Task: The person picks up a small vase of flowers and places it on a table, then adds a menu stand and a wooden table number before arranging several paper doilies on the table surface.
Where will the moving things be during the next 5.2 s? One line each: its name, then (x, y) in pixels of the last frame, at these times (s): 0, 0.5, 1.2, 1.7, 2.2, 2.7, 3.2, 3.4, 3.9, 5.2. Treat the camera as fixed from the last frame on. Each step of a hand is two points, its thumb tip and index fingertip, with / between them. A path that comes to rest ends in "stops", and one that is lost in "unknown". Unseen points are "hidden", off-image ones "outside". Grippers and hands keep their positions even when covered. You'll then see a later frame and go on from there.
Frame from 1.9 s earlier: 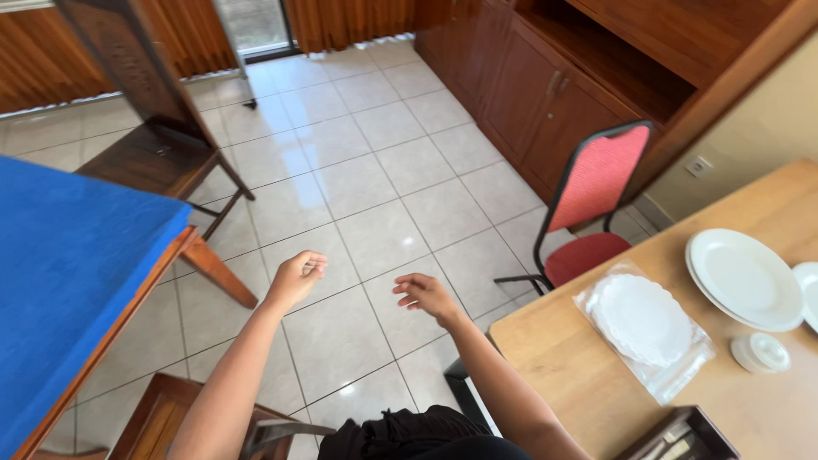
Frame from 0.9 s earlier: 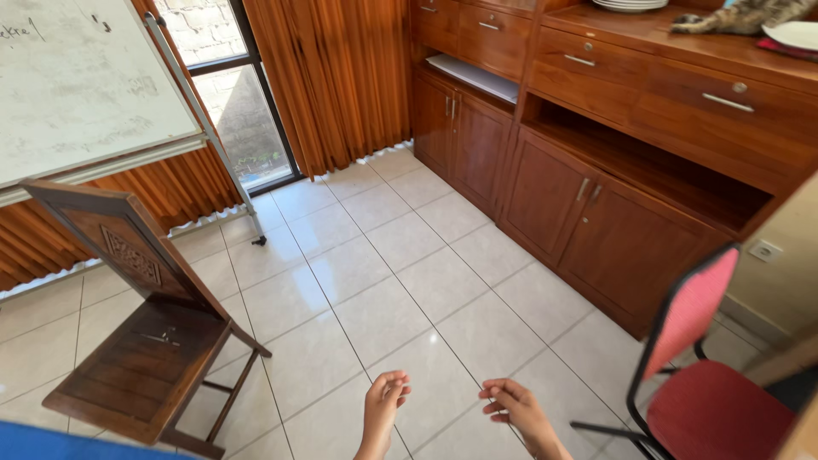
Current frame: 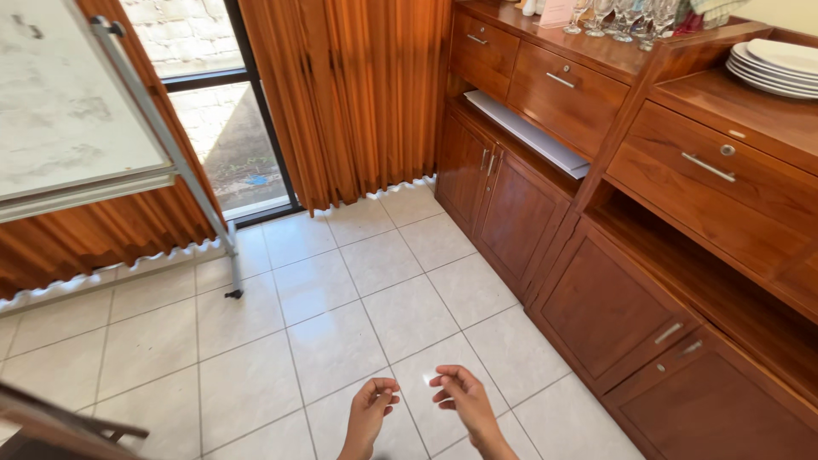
small white vase of roses: hidden hidden outside outside outside outside outside outside outside (491, 39)
left hand: (387, 387)/(393, 384) (408, 228)/(413, 228) (448, 119)/(451, 119) (474, 67)/(477, 66) (498, 23)/(500, 23) (502, 28)/(506, 27) (499, 31)/(503, 31) (499, 30)/(503, 29) (501, 29)/(504, 28) (484, 61)/(505, 56)
right hand: (445, 378)/(437, 371) (438, 225)/(435, 225) (475, 107)/(473, 108) (493, 40)/(492, 39) outside (546, 6)/outside (543, 4)/(557, 0) outside outside (490, 82)/(501, 70)

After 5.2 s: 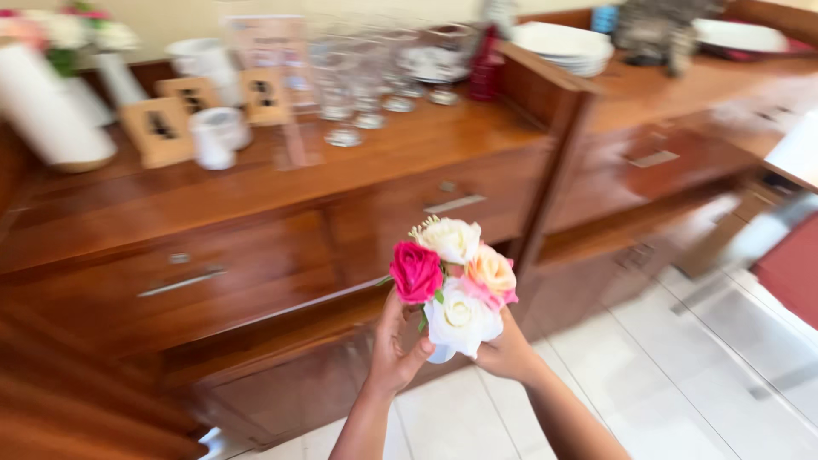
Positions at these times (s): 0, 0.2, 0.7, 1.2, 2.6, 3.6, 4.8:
small white vase of roses: (452, 294) (570, 354) outside outside hidden hidden hidden
left hand: (435, 337)/(418, 274) (567, 415)/(555, 345) outside outside unknown
right hand: (451, 338)/(448, 300) (554, 398)/(553, 370) outside outside unknown

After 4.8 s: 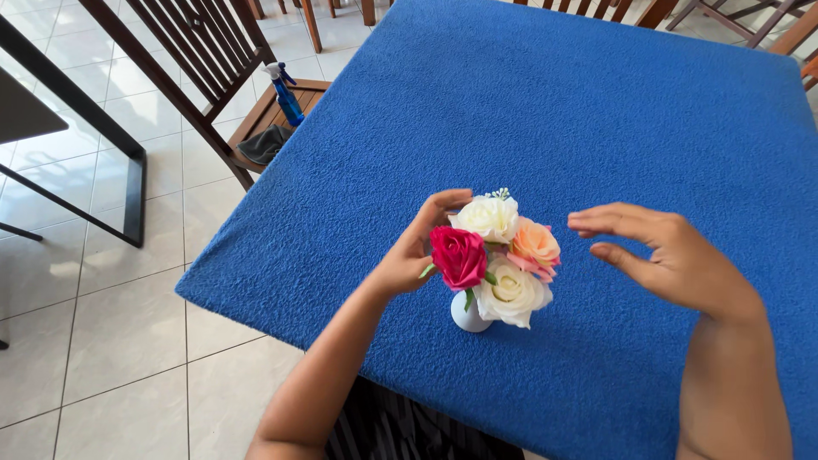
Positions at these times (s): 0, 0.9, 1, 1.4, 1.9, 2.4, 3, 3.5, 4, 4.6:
small white vase of roses: (489, 266) (503, 268) (504, 268) (503, 266) (505, 265) (509, 257) (513, 253) (513, 254) (509, 249) (507, 248)
left hand: (460, 258)/(467, 194) (497, 268)/(510, 209) (495, 269)/(504, 200) (491, 262)/(495, 209) (483, 257)/(494, 196) (479, 249)/(474, 230) (520, 265)/(545, 253) (506, 261)/(515, 256) (557, 320)/(530, 228) (509, 278)/(534, 252)
right hand: (591, 257)/(573, 234) (540, 263)/(535, 238) (543, 261)/(536, 240) (545, 268)/(548, 252) (551, 276)/(546, 265) (555, 262)/(537, 249) (567, 266)/(563, 259) (567, 263)/(560, 257) (548, 247)/(533, 239) (560, 250)/(532, 240)

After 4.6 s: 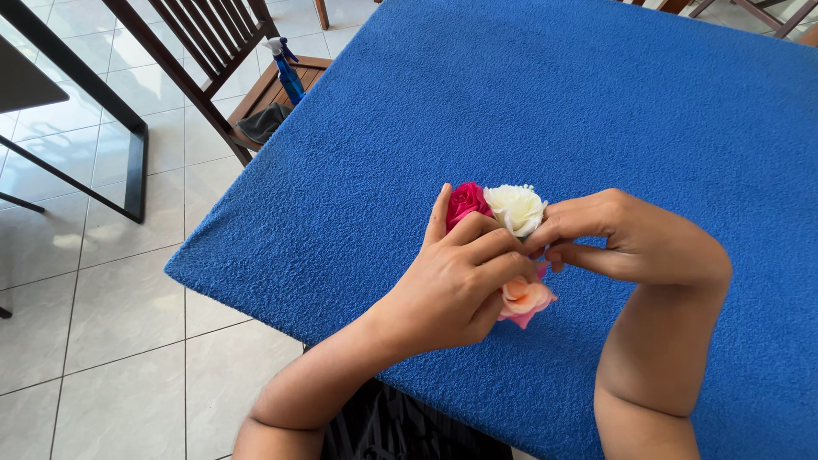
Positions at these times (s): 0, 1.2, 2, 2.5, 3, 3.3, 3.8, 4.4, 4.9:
left hand: (502, 292)/(529, 267) (489, 283)/(511, 282) (497, 308)/(483, 262) (472, 281)/(465, 277) (481, 316)/(472, 282) (461, 248)/(468, 212) (476, 267)/(491, 237) (465, 296)/(464, 197) (488, 296)/(501, 254)
right hand: (557, 265)/(529, 253) (532, 282)/(522, 264) (533, 276)/(526, 243) (532, 267)/(523, 199) (540, 264)/(517, 229) (541, 266)/(520, 237) (546, 267)/(524, 235) (548, 260)/(530, 226) (545, 255)/(530, 222)

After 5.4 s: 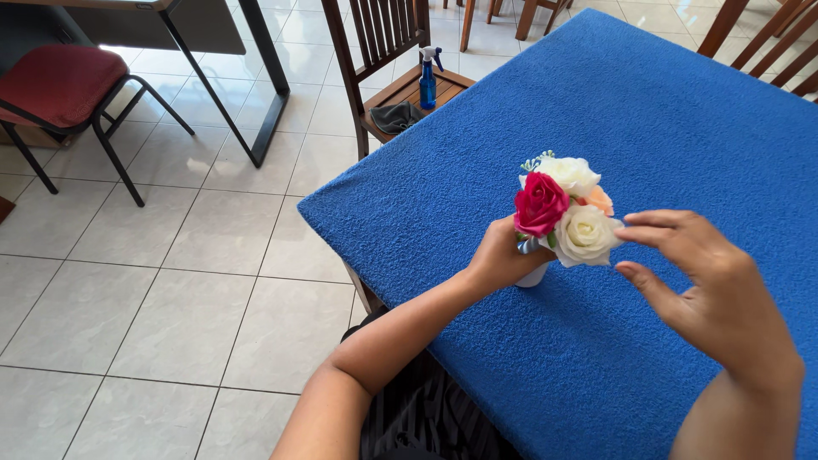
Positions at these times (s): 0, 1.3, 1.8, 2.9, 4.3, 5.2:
small white vase of roses: (557, 222) (556, 219) (562, 220) (564, 223) (752, 157) (750, 144)
left hand: (559, 257)/(560, 224) (559, 246)/(560, 211) (553, 244)/(566, 220) (522, 245)/(513, 203) (614, 311)/(635, 295) (606, 314)/(627, 300)
right hand: (616, 272)/(621, 229) (595, 250)/(591, 223) (600, 254)/(596, 226) (541, 265)/(543, 228) (696, 192)/(727, 180) (678, 194)/(713, 178)

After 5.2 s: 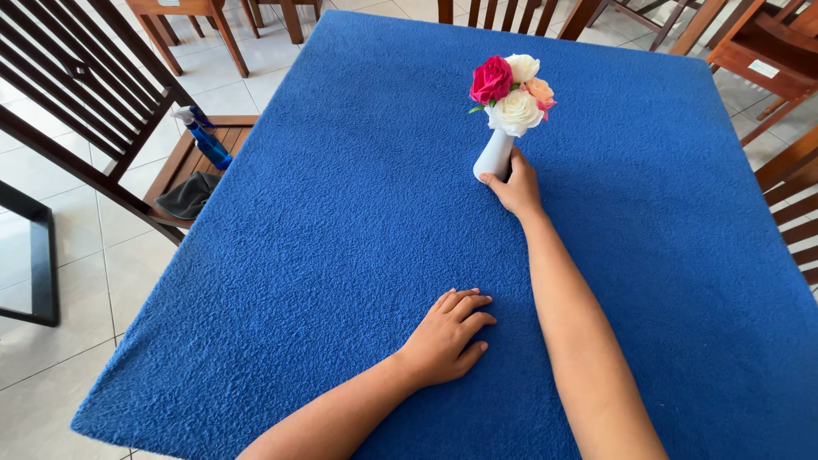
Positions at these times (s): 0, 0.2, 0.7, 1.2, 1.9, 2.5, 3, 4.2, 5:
left hand: (482, 348)/(491, 322) (482, 347)/(491, 320) (478, 346)/(483, 323) (370, 402)/(361, 352) outside outside unknown
right hand: (481, 176)/(499, 149) (480, 176)/(501, 146) (480, 214)/(504, 181) (410, 306)/(422, 262) (116, 411)/(96, 391) outside unknown

